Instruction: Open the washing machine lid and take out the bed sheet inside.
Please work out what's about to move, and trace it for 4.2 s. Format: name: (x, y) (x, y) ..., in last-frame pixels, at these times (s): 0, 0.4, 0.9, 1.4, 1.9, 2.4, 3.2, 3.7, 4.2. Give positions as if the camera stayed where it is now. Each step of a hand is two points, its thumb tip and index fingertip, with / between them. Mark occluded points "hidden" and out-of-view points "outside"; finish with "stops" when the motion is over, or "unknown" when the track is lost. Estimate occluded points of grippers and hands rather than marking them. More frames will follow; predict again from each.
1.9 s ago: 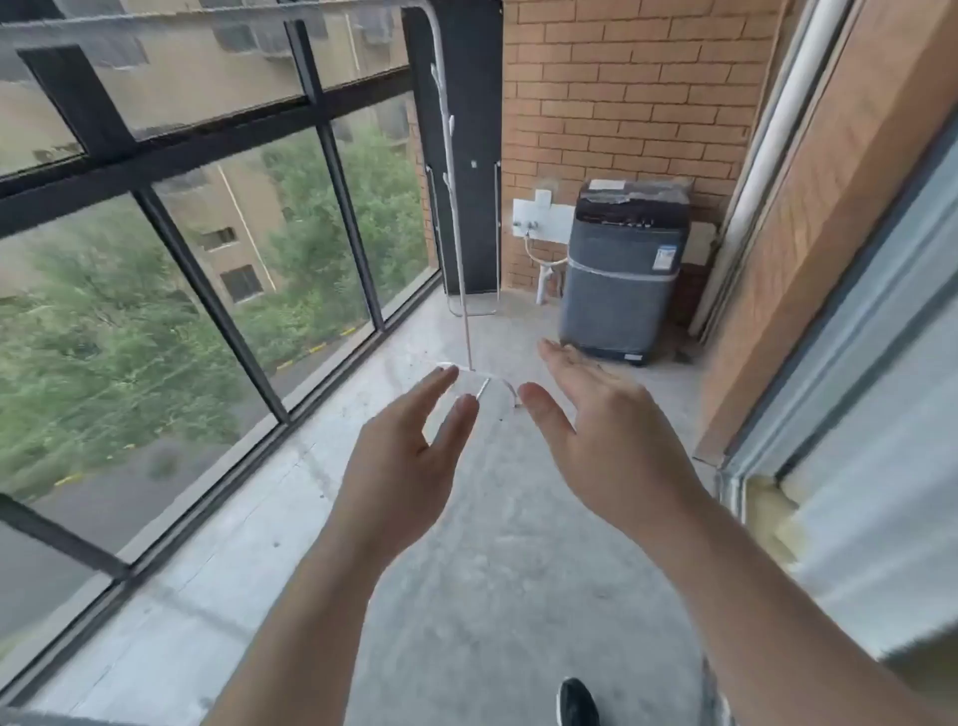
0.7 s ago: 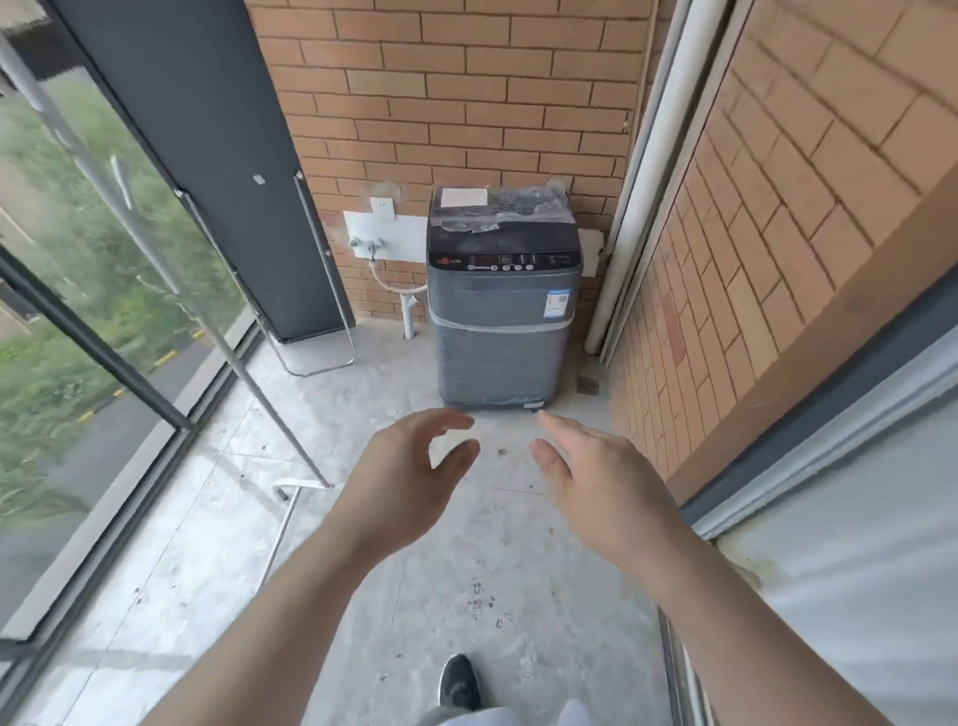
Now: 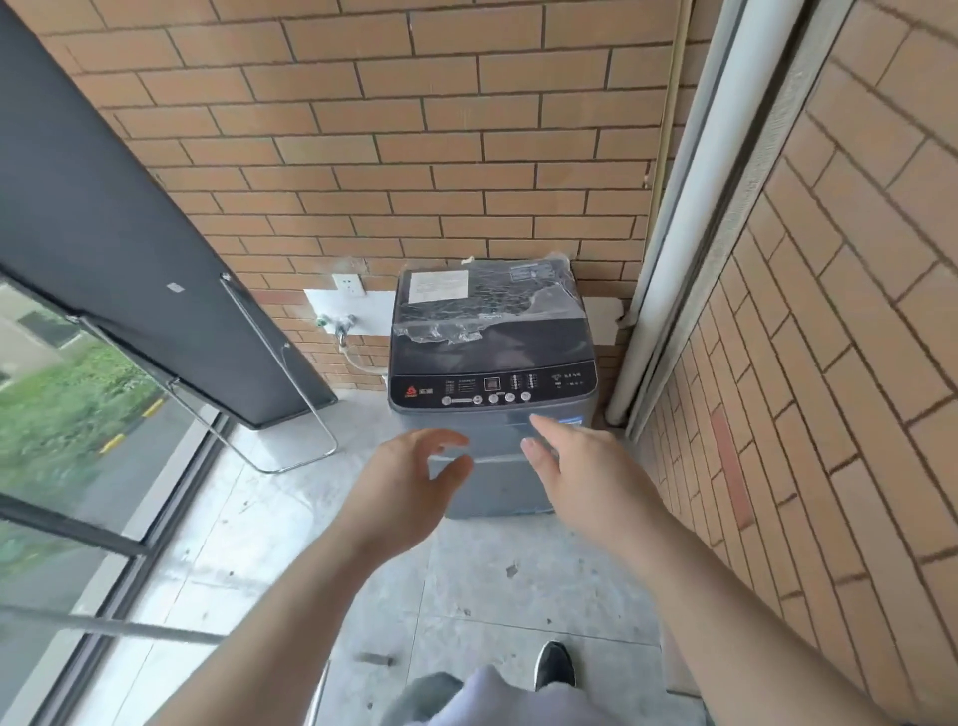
dark translucent washing machine lid: (489, 314) (489, 314) (489, 314) (487, 311) (485, 297) (479, 257) (472, 187) (473, 174) (468, 173)
left hand: (465, 458)/(468, 443) (450, 340)/(453, 336) (453, 325)/(454, 327) (453, 363)/(456, 336) (447, 350)/(450, 327) (458, 283)/(446, 265) (441, 155)/(438, 161) (429, 150)/(436, 128) (434, 192)/(436, 157)
right hand: (530, 436)/(533, 412) (500, 326)/(506, 322) (492, 315)/(503, 322) (514, 356)/(517, 338) (506, 344)/(519, 326) (488, 262)/(518, 268) (489, 151)/(504, 160) (502, 153)/(499, 116) (497, 188)/(488, 141)

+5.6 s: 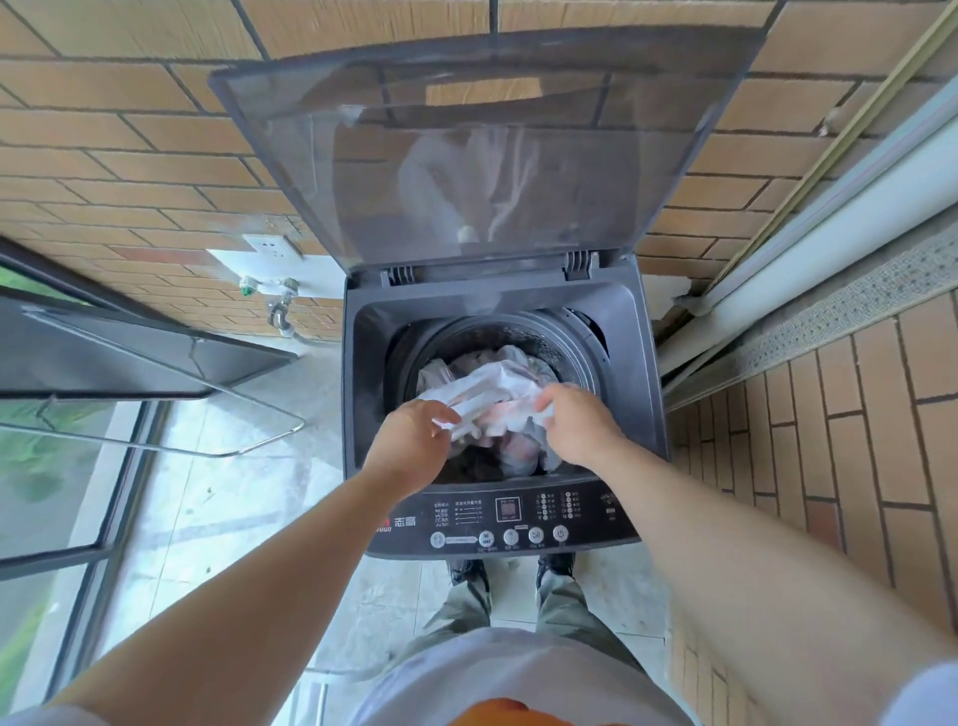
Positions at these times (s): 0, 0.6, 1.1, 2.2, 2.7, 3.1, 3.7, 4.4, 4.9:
white floral bed sheet: (491, 407) (504, 401) (447, 386) (457, 364) (470, 345) (470, 351) (503, 367) (498, 361) (499, 387)
left hand: (439, 426)/(460, 420) (502, 365)/(475, 372) (427, 228)/(456, 186) (390, 228)/(410, 138) (372, 196)/(357, 230) (377, 175)/(348, 202) (498, 243)/(513, 177) (509, 237)/(478, 221) (523, 270)/(498, 308)
right hand: (551, 425)/(538, 407) (539, 316)/(531, 301) (581, 242)/(567, 259) (520, 263)/(516, 308) (515, 169)/(568, 201) (564, 301)/(544, 316) (571, 244)/(621, 272) (594, 309)/(602, 328) (554, 331)/(582, 337)

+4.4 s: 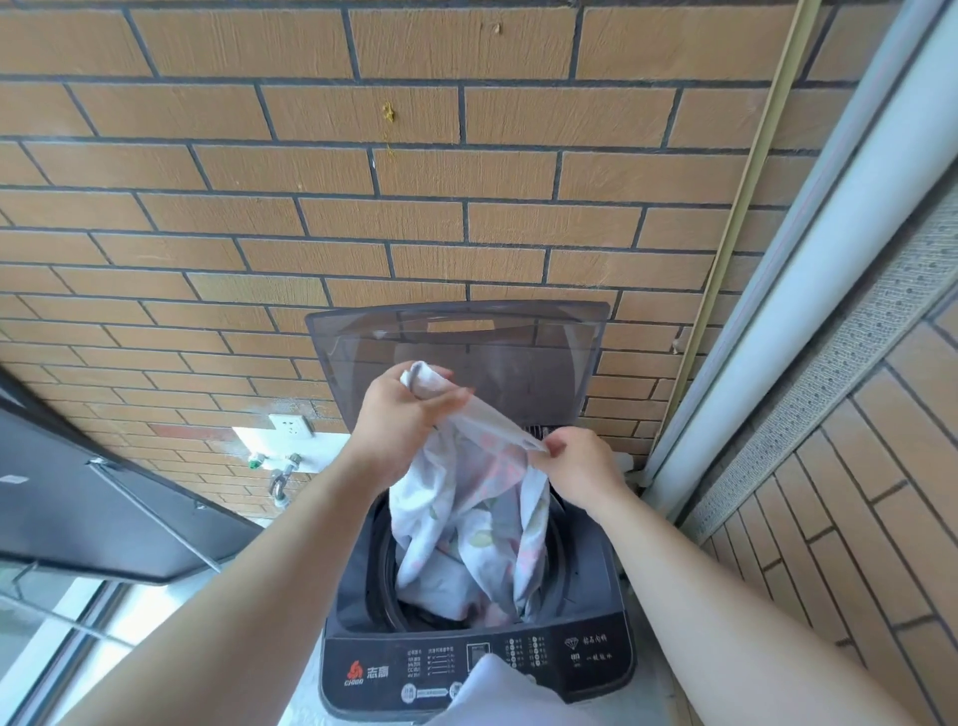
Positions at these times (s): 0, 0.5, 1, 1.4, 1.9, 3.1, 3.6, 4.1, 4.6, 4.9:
white floral bed sheet: (470, 501) (471, 524) (458, 523) (455, 527) (453, 525) (455, 502) (461, 516) (448, 504) (463, 500) (461, 510)
left hand: (468, 390)/(452, 383) (478, 412)/(464, 434) (486, 412)/(461, 422) (481, 428)/(458, 422) (477, 415)/(455, 422) (449, 381)/(422, 390) (502, 426)/(492, 415) (458, 356)/(451, 381) (461, 386)/(454, 325) (484, 399)/(466, 413)
right hand: (531, 447)/(538, 461) (503, 458)/(521, 461) (494, 526)/(500, 526) (485, 509)/(516, 527) (488, 493)/(491, 513) (527, 477)/(536, 499) (495, 379)/(514, 415) (497, 490)/(514, 506) (497, 350)/(521, 386) (493, 405)/(504, 420)

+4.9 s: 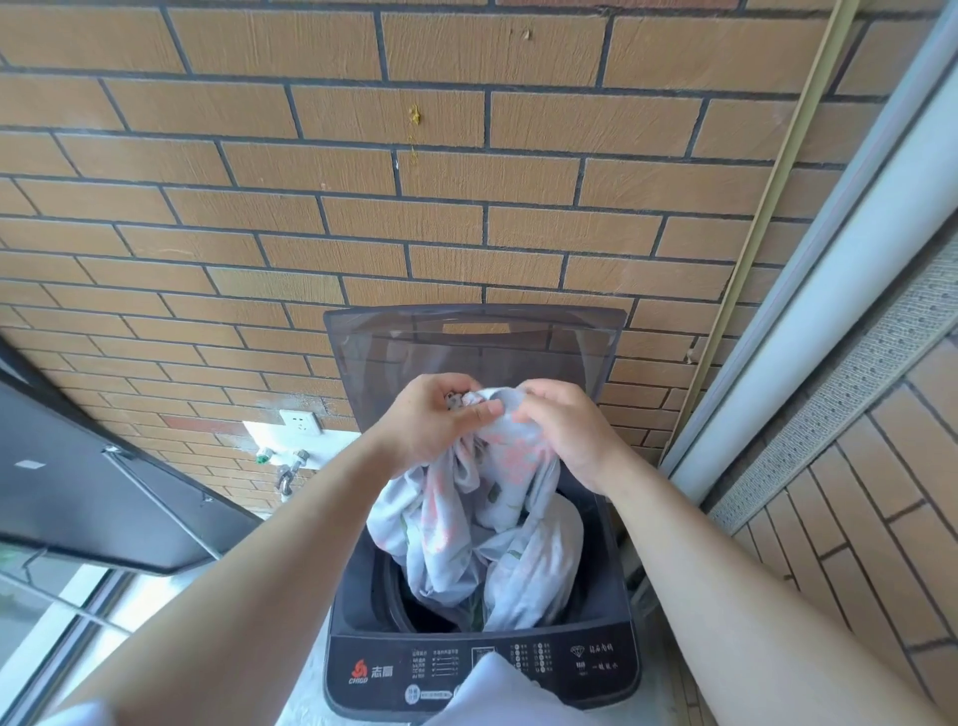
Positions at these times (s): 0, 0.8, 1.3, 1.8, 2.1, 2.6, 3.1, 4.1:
white floral bed sheet: (476, 512) (481, 469) (498, 522) (482, 498) (476, 471) (474, 452) (475, 495) (474, 482)
left hand: (502, 402)/(484, 415) (442, 365)/(437, 335) (522, 409)/(489, 426) (488, 347)/(462, 360) (436, 311)/(407, 336) (415, 313)/(424, 310) (499, 357)/(480, 363) (428, 339)/(420, 245)
right hand: (511, 408)/(521, 423) (552, 357)/(577, 394) (542, 453)/(529, 446) (522, 466)/(527, 488) (565, 394)/(580, 428) (561, 209)/(570, 257) (473, 301)/(478, 330) (490, 277)/(485, 299)

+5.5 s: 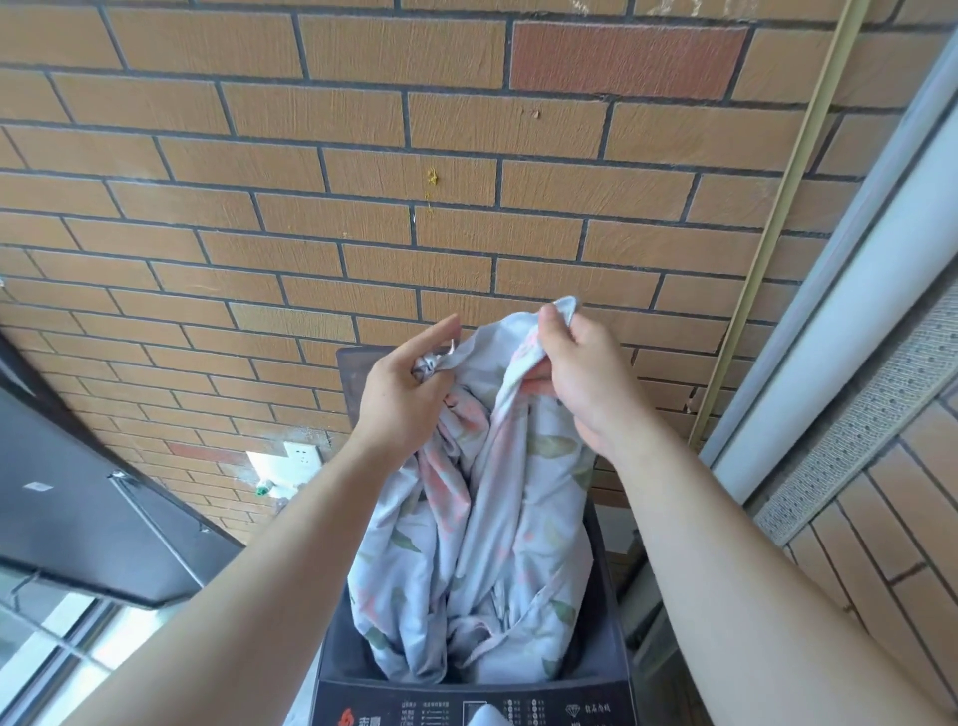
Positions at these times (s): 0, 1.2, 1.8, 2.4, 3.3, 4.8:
white floral bed sheet: (476, 501) (476, 524) (460, 506) (473, 522) (461, 515) (465, 525)
left hand: (442, 375)/(457, 320) (454, 384)/(473, 370) (398, 352)/(410, 333) (458, 377)/(453, 386) (466, 348)/(439, 374) (495, 348)/(501, 327)
right hand: (535, 301)/(522, 348) (543, 456)/(537, 454) (557, 397)/(567, 416) (535, 344)/(537, 361) (593, 492)/(589, 494) (431, 444)/(439, 413)

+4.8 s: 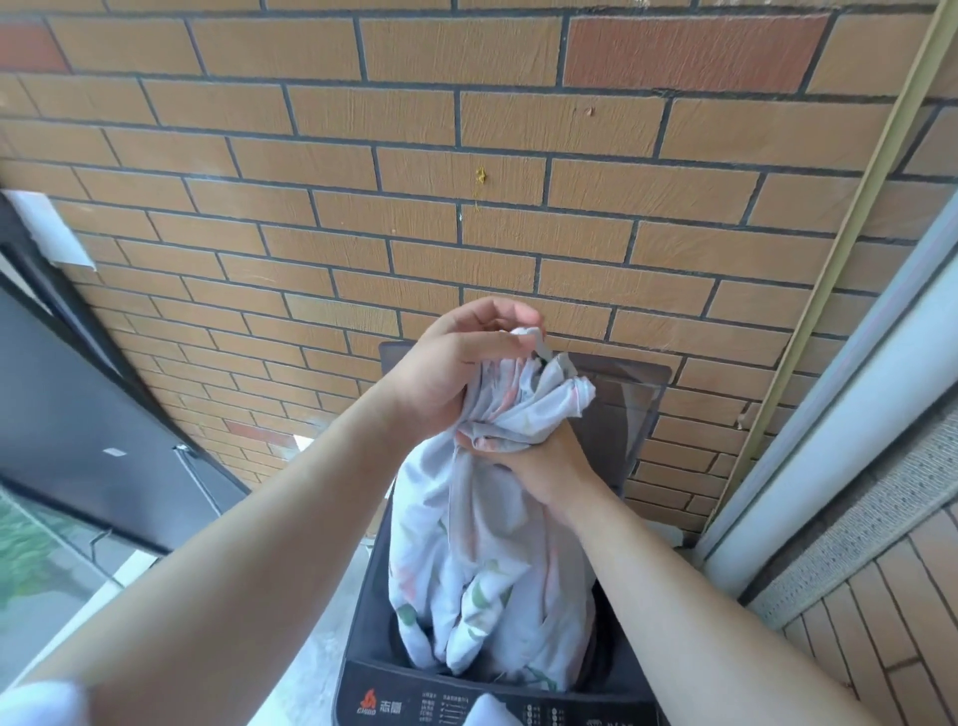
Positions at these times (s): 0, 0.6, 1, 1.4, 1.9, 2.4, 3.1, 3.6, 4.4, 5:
white floral bed sheet: (491, 524) (454, 432) (396, 428) (357, 430) (371, 419) (335, 400) (373, 513) (354, 506) (360, 480) (368, 476)
left hand: (531, 349)/(538, 327) (484, 393)/(462, 395) (330, 325)/(369, 321) (222, 296)/(299, 293) (307, 292)/(377, 300) (252, 250)/(315, 234) (344, 433)/(353, 418) (277, 361)/(310, 351) (260, 313)/(279, 298) (225, 292)/(270, 278)
right hand: (463, 440)/(472, 411) (307, 250)/(331, 221) (405, 466)/(372, 375) (521, 484)/(492, 435) (407, 500)/(407, 370) (368, 520)/(359, 475) (239, 328)/(258, 366) (345, 583)/(360, 461) (440, 426)/(453, 462) (455, 307)/(376, 344)

